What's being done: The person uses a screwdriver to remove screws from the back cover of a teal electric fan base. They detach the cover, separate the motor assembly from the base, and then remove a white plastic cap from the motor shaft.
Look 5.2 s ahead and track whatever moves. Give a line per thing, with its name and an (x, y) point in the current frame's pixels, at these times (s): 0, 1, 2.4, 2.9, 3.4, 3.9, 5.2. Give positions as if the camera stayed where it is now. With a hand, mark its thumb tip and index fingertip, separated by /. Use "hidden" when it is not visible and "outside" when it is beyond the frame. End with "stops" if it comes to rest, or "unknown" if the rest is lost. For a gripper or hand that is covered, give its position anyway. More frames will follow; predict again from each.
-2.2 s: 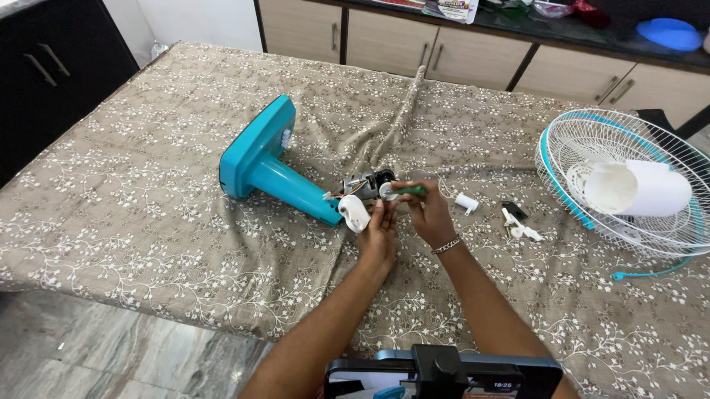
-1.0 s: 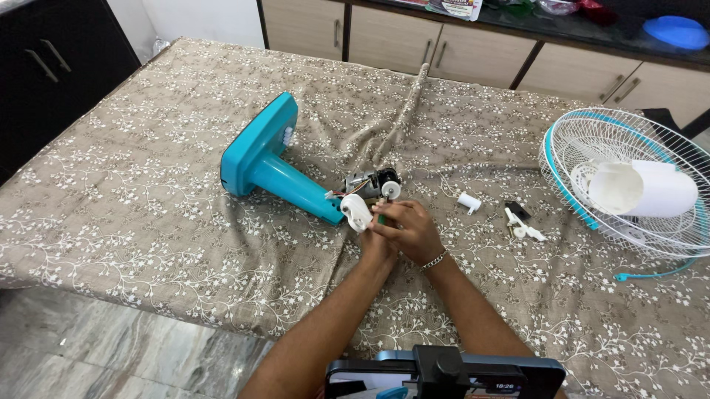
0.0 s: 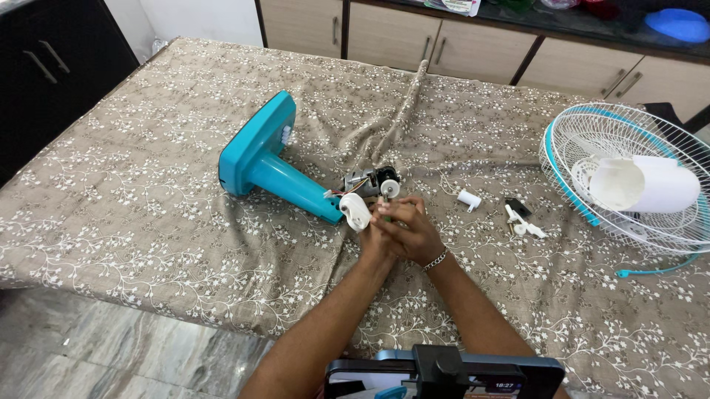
right hand: (379, 235)/(374, 224) (378, 227)/(375, 208) (381, 228)/(376, 214) (384, 226)/(381, 208) (385, 230)/(381, 213) (385, 225)/(378, 211) (381, 232)/(370, 226)

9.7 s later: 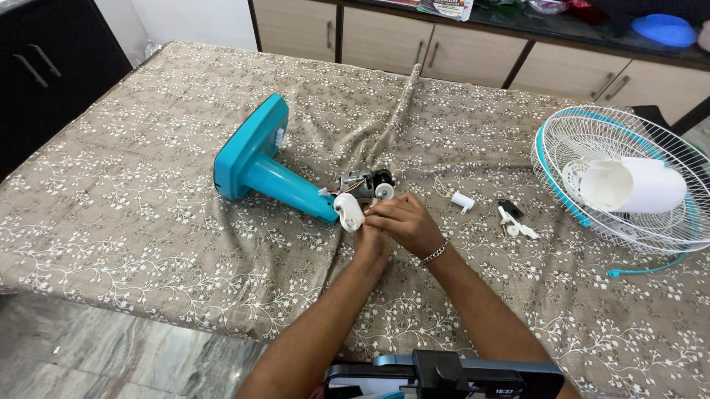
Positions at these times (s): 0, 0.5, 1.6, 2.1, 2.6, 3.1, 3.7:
green-handled screwdriver: hidden hidden hidden hidden (442, 182) (430, 210) hidden
fan motor assembly with white gear: (367, 184) (367, 184) (368, 184) (367, 184) (366, 186) (365, 190) (373, 203)
left hand: (374, 207)/(377, 203) (374, 209)/(376, 204) (373, 209)/(377, 205) (374, 207)/(375, 202) (372, 203)/(377, 204) (369, 205)/(381, 205) (387, 229)/(396, 231)
right hand: (378, 224)/(372, 220) (375, 221)/(373, 216) (376, 223)/(373, 218) (380, 217)/(380, 213) (432, 185)/(436, 172) (423, 212)/(429, 202) (407, 197)/(404, 191)

